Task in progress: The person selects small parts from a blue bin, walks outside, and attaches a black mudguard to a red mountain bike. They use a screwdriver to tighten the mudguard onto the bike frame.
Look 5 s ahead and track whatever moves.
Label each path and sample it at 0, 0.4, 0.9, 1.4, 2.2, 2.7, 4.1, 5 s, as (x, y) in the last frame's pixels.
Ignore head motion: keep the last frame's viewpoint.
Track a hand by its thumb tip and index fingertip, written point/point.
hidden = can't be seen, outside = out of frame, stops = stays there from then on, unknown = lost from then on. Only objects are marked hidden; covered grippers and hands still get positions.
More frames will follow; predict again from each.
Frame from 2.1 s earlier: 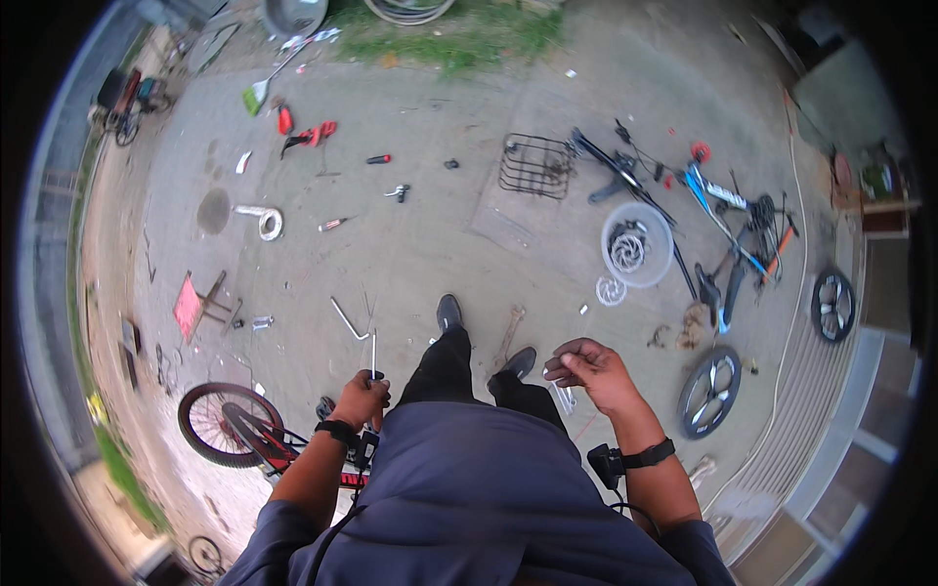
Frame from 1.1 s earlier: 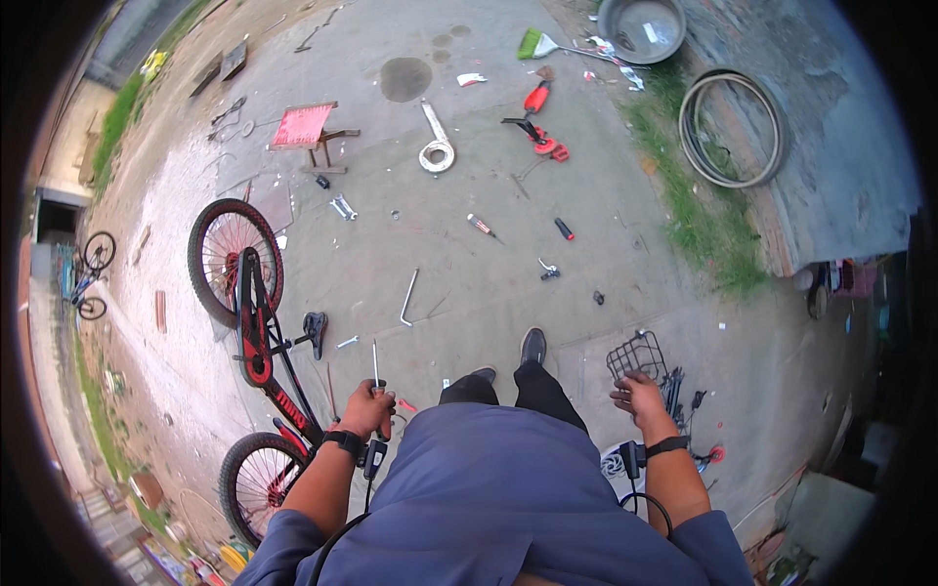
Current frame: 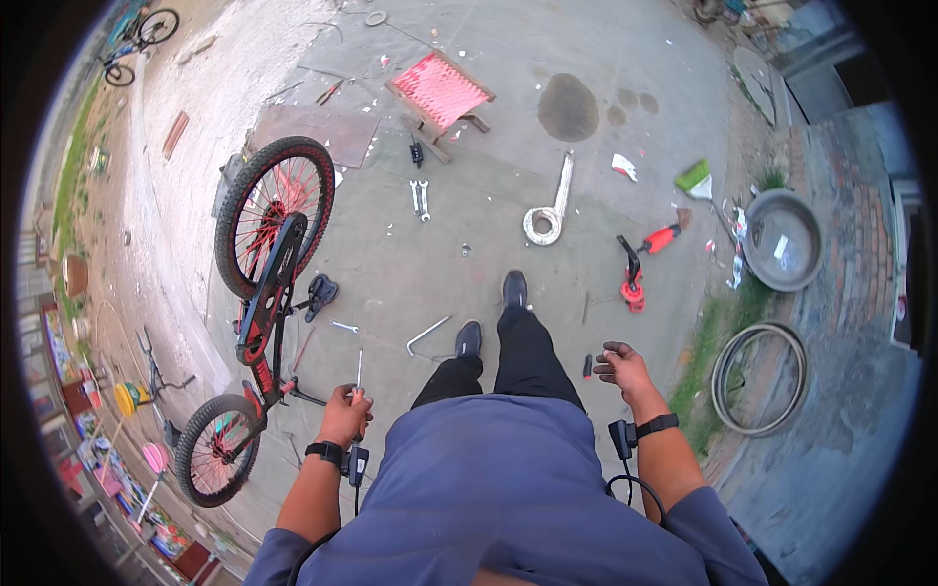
orange-handled screwdriver: (358, 387) (369, 375) (355, 330) (386, 330) (427, 274) (408, 316) (418, 304) (408, 289)
wooden folding stool with red woven seat: (441, 95) (441, 95) (441, 95) (441, 95) (428, 117) (407, 201) (481, 259) (476, 258)
left hand: (370, 400)/(357, 388) (385, 383)/(369, 378) (366, 339)/(356, 337) (398, 333)/(388, 338) (437, 271)/(425, 281) (418, 310)/(412, 317) (427, 299)/(420, 303) (416, 284)/(411, 289)
right hand: (606, 352)/(604, 346) (604, 223)/(603, 224) (533, 138)/(538, 141) (488, 103)/(500, 98) (440, 110)/(446, 105) (426, 185)/(427, 180) (490, 252)/(483, 261) (484, 251)/(478, 259)

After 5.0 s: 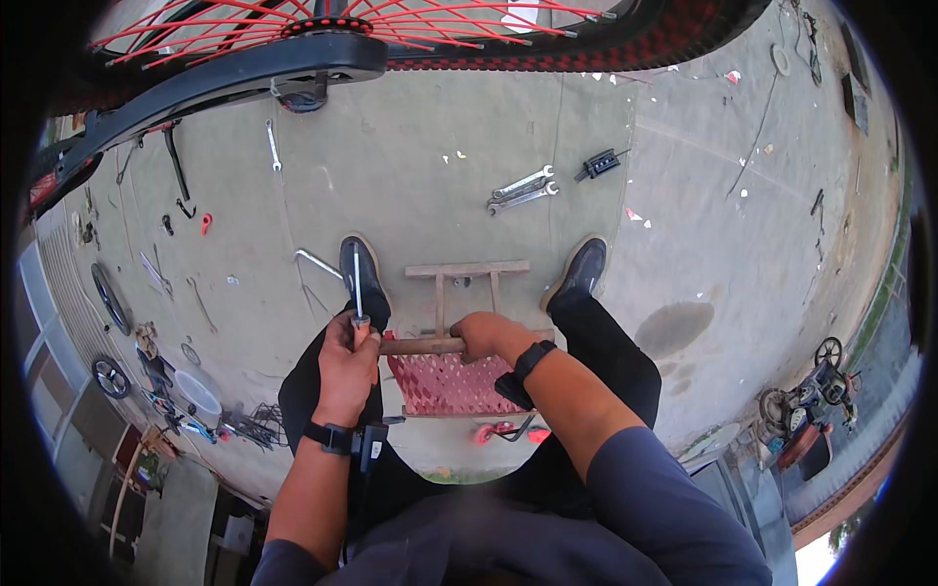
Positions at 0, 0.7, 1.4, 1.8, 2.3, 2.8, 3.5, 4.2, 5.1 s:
orange-handled screwdriver: (361, 318) (387, 234) (343, 188) (336, 195) (297, 353) (371, 355) (376, 393) (406, 396) (320, 387)
wooden folding stool with red woven seat: (457, 359) (460, 347) (453, 275) (476, 281) stops
left hand: (375, 338)/(365, 317) (400, 264)/(376, 236) (367, 216)/(340, 182) (345, 227)/(321, 188) (300, 356)/(301, 352) (375, 363)/(372, 356) (378, 401)/(381, 398) (410, 402)/(413, 399) (324, 390)/(326, 390)
right hand: (471, 362)/(458, 345) (469, 362)/(456, 341) (471, 348)/(458, 313) (628, 283)/(634, 244) (651, 310)/(663, 257) (289, 408)/(278, 314) (223, 277)/(227, 239) (192, 262)/(200, 246) (189, 263)/(201, 246)

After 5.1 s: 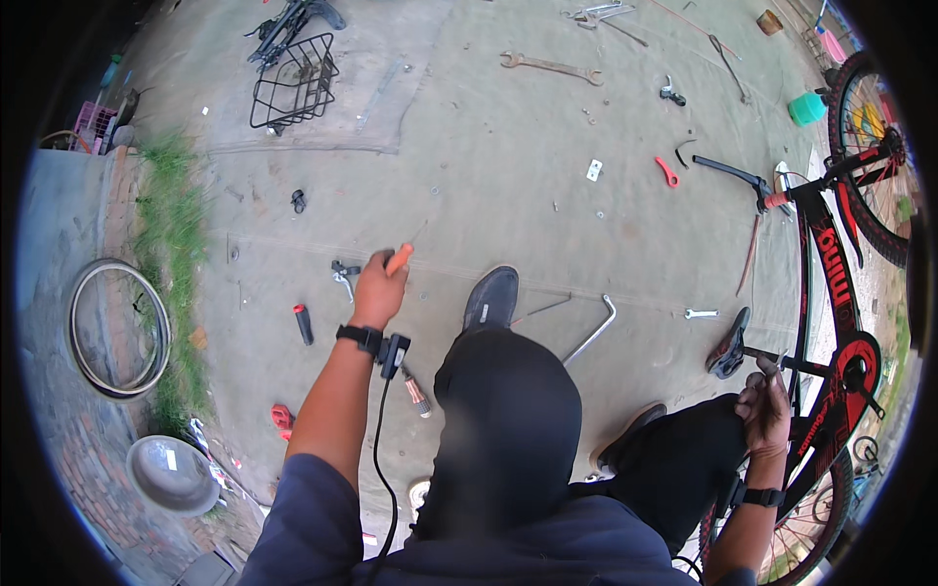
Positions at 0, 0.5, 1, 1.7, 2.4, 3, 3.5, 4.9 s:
orange-handled screwdriver: (405, 252) (426, 182) (428, 215) (433, 224) (422, 308) (408, 412) (431, 405) (336, 337)
left hand: (405, 266)/(392, 256) (427, 193)/(414, 184) (425, 233)/(415, 221) (430, 244)/(418, 228) (422, 327)/(408, 311) (408, 426)/(396, 414) (432, 423)/(423, 411) (334, 352)/(338, 350)
right hand: (774, 376)/(761, 359) (769, 349)/(755, 339) (762, 332)/(748, 324) (762, 331)/(748, 324) (762, 329)/(749, 318) (765, 325)/(751, 313) (767, 323)/(755, 312) (724, 306)/(711, 300)

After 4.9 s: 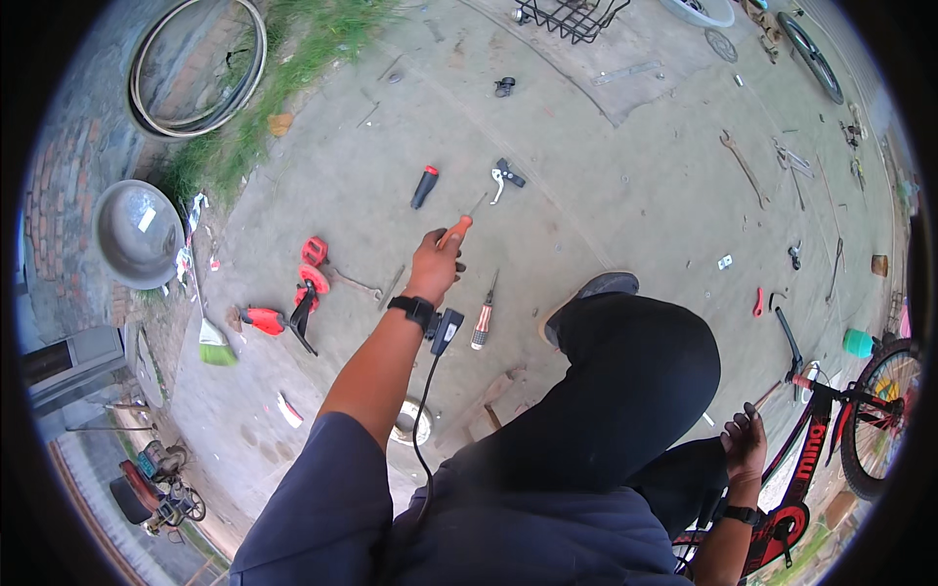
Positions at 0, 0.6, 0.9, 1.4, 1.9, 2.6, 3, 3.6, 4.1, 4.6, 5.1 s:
orange-handled screwdriver: (465, 223) (511, 175) (513, 178) (510, 184) (555, 203) (568, 199) (592, 198) (591, 196) (586, 204) (751, 221) (494, 263)
left hand: (457, 235)/(450, 235) (502, 185)/(499, 187) (504, 189)/(500, 192) (498, 195)/(496, 199) (515, 218)/(521, 211) (562, 226)/(558, 216) (571, 208)/(572, 197) (577, 199)/(573, 195) (571, 213)/(567, 206) (729, 242)/(722, 211) (496, 304)/(482, 281)
right hand: (757, 413)/(748, 404) (749, 394)/(739, 388) (745, 387)/(734, 381) (740, 381)/(729, 375) (734, 318)/(720, 308) (719, 341)/(707, 335) (742, 355)/(730, 353) (758, 332)/(744, 332) (752, 335)/(739, 334) (756, 253)/(732, 251) (717, 391)/(715, 377)

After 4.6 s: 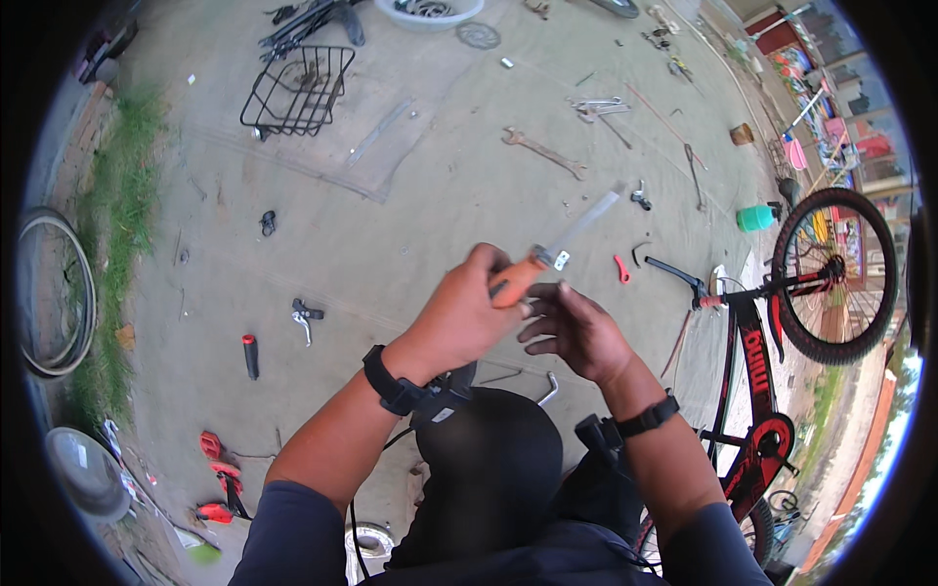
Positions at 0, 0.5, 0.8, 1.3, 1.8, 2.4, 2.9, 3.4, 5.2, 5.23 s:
orange-handled screwdriver: (536, 262) (315, 431) (311, 507) (313, 513) (310, 504) (300, 520) (347, 310) (412, 295) outside outside
small silver screw: hidden (595, 424) (634, 444) (650, 495) (659, 511) (670, 505) hidden hidden hidden hidden
left hand: (515, 306)/(496, 271) (338, 461)/(318, 446) (336, 524)/(316, 515) (333, 525)/(315, 516) (320, 515)/(310, 510) (319, 530)/(312, 528) (363, 359)/(341, 340) (426, 355)/(391, 329) outside outside
right hand: (560, 289)/(533, 298) (594, 421)/(584, 411) (636, 450)/(622, 438) (656, 499)/(649, 485) (664, 514)/(660, 505) (679, 507)/(671, 497) (736, 384)/(730, 377) (786, 323)/(774, 318) (633, 177)/(634, 184) (633, 177)/(635, 185)

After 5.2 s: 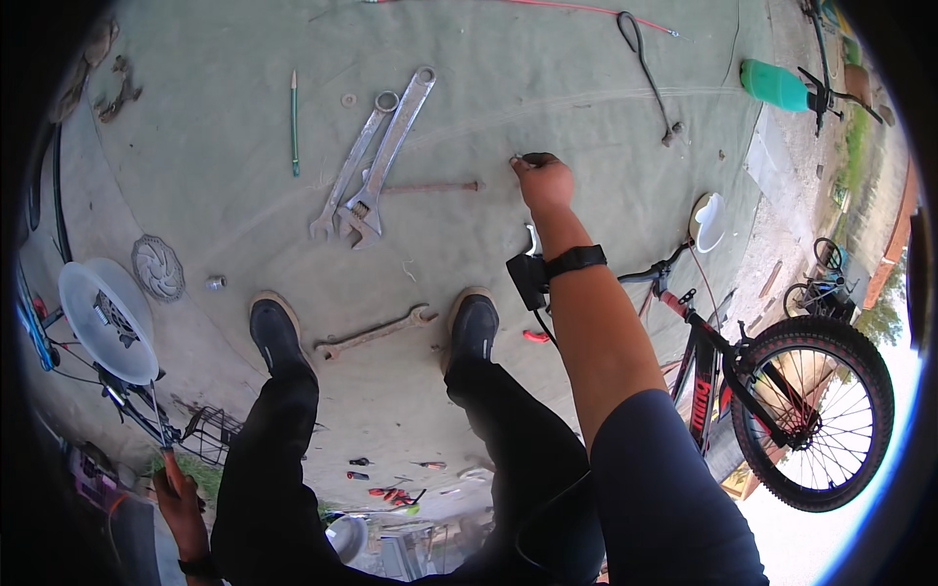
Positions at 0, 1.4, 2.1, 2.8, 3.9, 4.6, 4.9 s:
orange-handled screwdriver: (169, 456) hidden outside outside outside hidden hidden
small metal nut: (516, 157) outside outside outside outside outside outside
right hand: (517, 161)/(527, 161) outside outside outside outside outside outside

